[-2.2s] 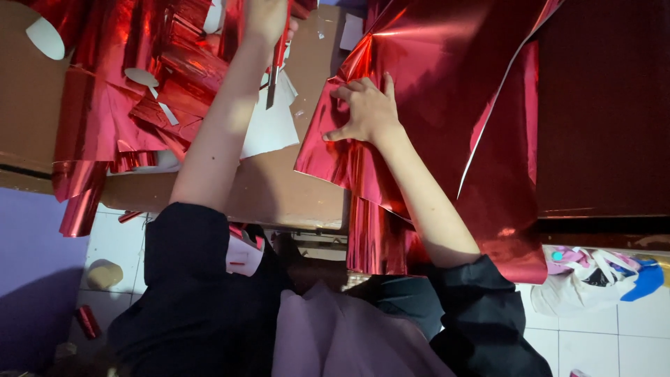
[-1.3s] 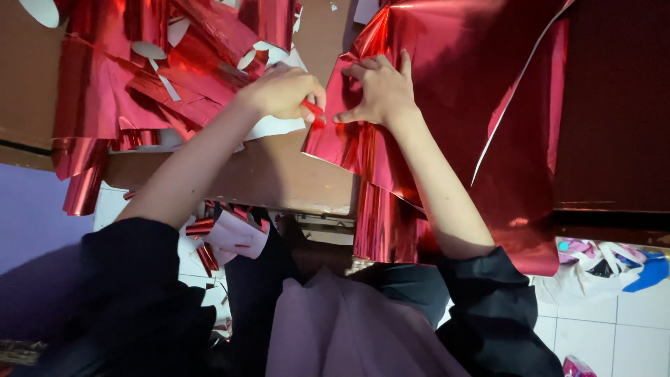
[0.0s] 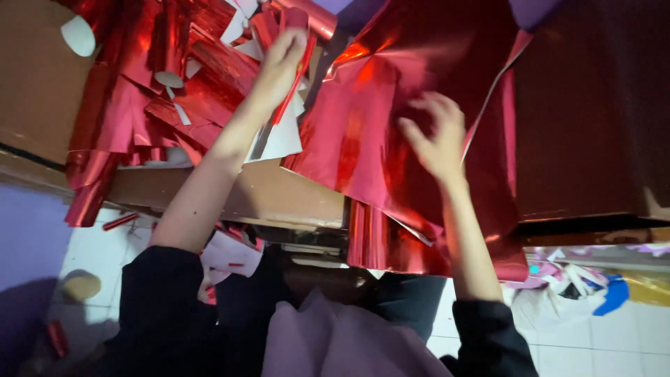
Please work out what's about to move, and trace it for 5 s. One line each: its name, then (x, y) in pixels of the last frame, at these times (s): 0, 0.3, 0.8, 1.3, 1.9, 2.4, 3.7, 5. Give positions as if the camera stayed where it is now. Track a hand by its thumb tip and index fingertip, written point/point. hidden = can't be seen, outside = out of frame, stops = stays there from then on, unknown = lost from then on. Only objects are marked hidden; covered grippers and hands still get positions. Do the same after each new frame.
red utility knife: (291, 89) (322, 83) (328, 75) (321, 77) (291, 95) (301, 111) (255, 191) (259, 157)
large folded red foil sheet: (398, 110) (397, 109) (395, 124) (414, 138) (415, 129) (407, 144) (398, 124) (381, 126)
left hand: (309, 44)/(311, 38) (334, 100)/(316, 83) (339, 84)/(338, 75) (337, 85)/(333, 73) (269, 48)/(292, 65) (298, 138)/(305, 117) (264, 200)/(246, 189) (271, 162)/(263, 139)
right hand: (405, 128)/(415, 109) (448, 164)/(464, 158) (431, 166)/(461, 156) (481, 159)/(509, 141) (478, 161)/(494, 157) (443, 174)/(475, 142) (340, 167)/(339, 131) (444, 153)/(462, 138)

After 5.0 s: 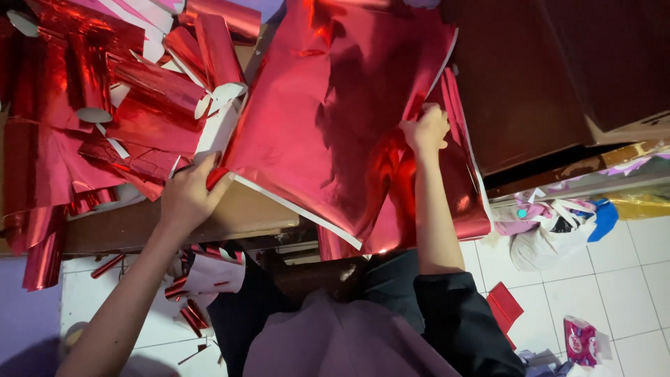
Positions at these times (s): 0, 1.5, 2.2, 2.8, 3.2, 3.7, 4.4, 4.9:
red utility knife: (217, 176) (236, 110) hidden hidden hidden (190, 86) (189, 80) (186, 79)
large folded red foil sheet: (335, 115) (384, 176) (370, 166) (370, 171) (360, 162) (353, 156) stops
left hand: (229, 178)/(217, 157) (236, 115)/(247, 87) (215, 121)/(227, 86) (215, 113)/(233, 89) (200, 112)/(214, 82) (202, 100)/(188, 63) (193, 90)/(180, 65) (192, 86)/(180, 63)
right hand: (407, 126)/(423, 108) (442, 219)/(416, 220) (296, 95)/(291, 77) (293, 86)/(294, 90) (320, 104)/(321, 82) (328, 132)/(333, 95) (292, 175)/(283, 134) (292, 177)/(283, 132)

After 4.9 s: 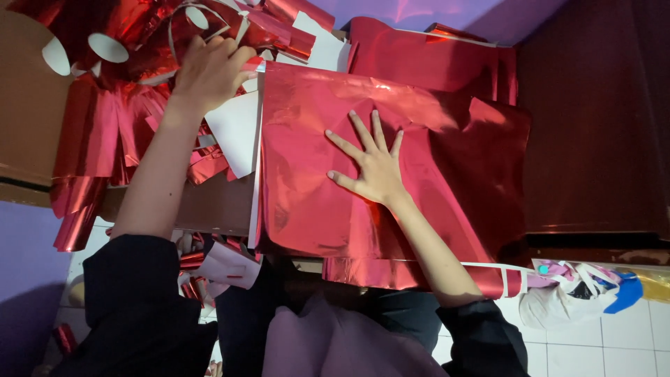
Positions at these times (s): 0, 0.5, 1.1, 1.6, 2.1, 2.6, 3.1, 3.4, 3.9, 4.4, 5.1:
red utility knife: (250, 66) (251, 62) (250, 57) (237, 75) (238, 84) (239, 91) (319, 73) (373, 60) (413, 59) stops
large folded red foil sheet: (389, 168) (389, 167) (389, 166) (390, 168) (389, 169) (385, 170) (387, 169) (392, 170) (391, 162) (406, 121) (404, 115)
left hand: (254, 73)/(248, 50) (251, 70)/(247, 48) (252, 66)/(248, 41) (236, 70)/(223, 46) (192, 65)/(184, 53) (237, 106)/(216, 87) (242, 62)/(213, 84) (345, 65)/(361, 49) (397, 88)/(395, 72) (349, 15)/(351, 3) (331, 60)/(336, 36)
right hand: (328, 178)/(330, 134) (327, 179)/(329, 134) (326, 179)/(330, 134) (328, 174)/(337, 127) (333, 166)/(344, 119) (348, 168)/(347, 138) (347, 170)/(346, 142) (346, 168)/(347, 141) (365, 152)/(363, 132) (508, 143)/(509, 147) (478, 153)/(481, 139)

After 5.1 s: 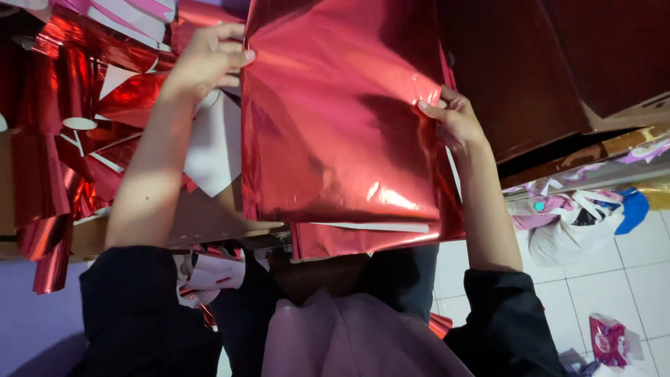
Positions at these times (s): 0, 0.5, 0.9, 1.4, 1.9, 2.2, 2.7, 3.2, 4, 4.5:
large folded red foil sheet: (340, 89) (354, 101) (354, 153) (349, 161) (355, 150) (346, 147) (348, 143) (350, 139) stops
left hand: (251, 55)/(251, 30) (263, 75)/(265, 68) (265, 78)/(272, 77) (267, 93)/(269, 79) (266, 88)/(267, 75) (261, 82)/(261, 68) (252, 106)/(245, 130) (263, 128)/(264, 126) (263, 117)/(266, 106) (263, 119)/(263, 113)
right hand: (423, 107)/(422, 93) (433, 107)/(435, 97) (446, 109)/(431, 102) (434, 100)/(424, 88) (448, 93)/(437, 84) (449, 90)/(440, 85) (437, 97)/(434, 82) (438, 96)/(438, 81) (439, 103)/(437, 89) (441, 96)/(439, 85)

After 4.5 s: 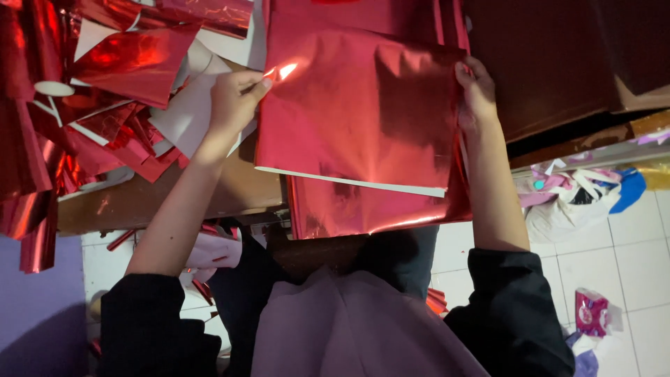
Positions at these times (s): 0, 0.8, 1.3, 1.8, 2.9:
large folded red foil sheet: (361, 110) (361, 104) (376, 86) (375, 76) (382, 83)
left hand: (268, 85)/(269, 79) (268, 89)/(266, 82) (285, 89)/(278, 84) (304, 129)/(285, 99) (297, 74)/(277, 64)
right hand: (459, 68)/(458, 55) (460, 59)/(480, 39) (322, 140)/(325, 98) (323, 132)/(328, 86) (306, 123)/(308, 80)

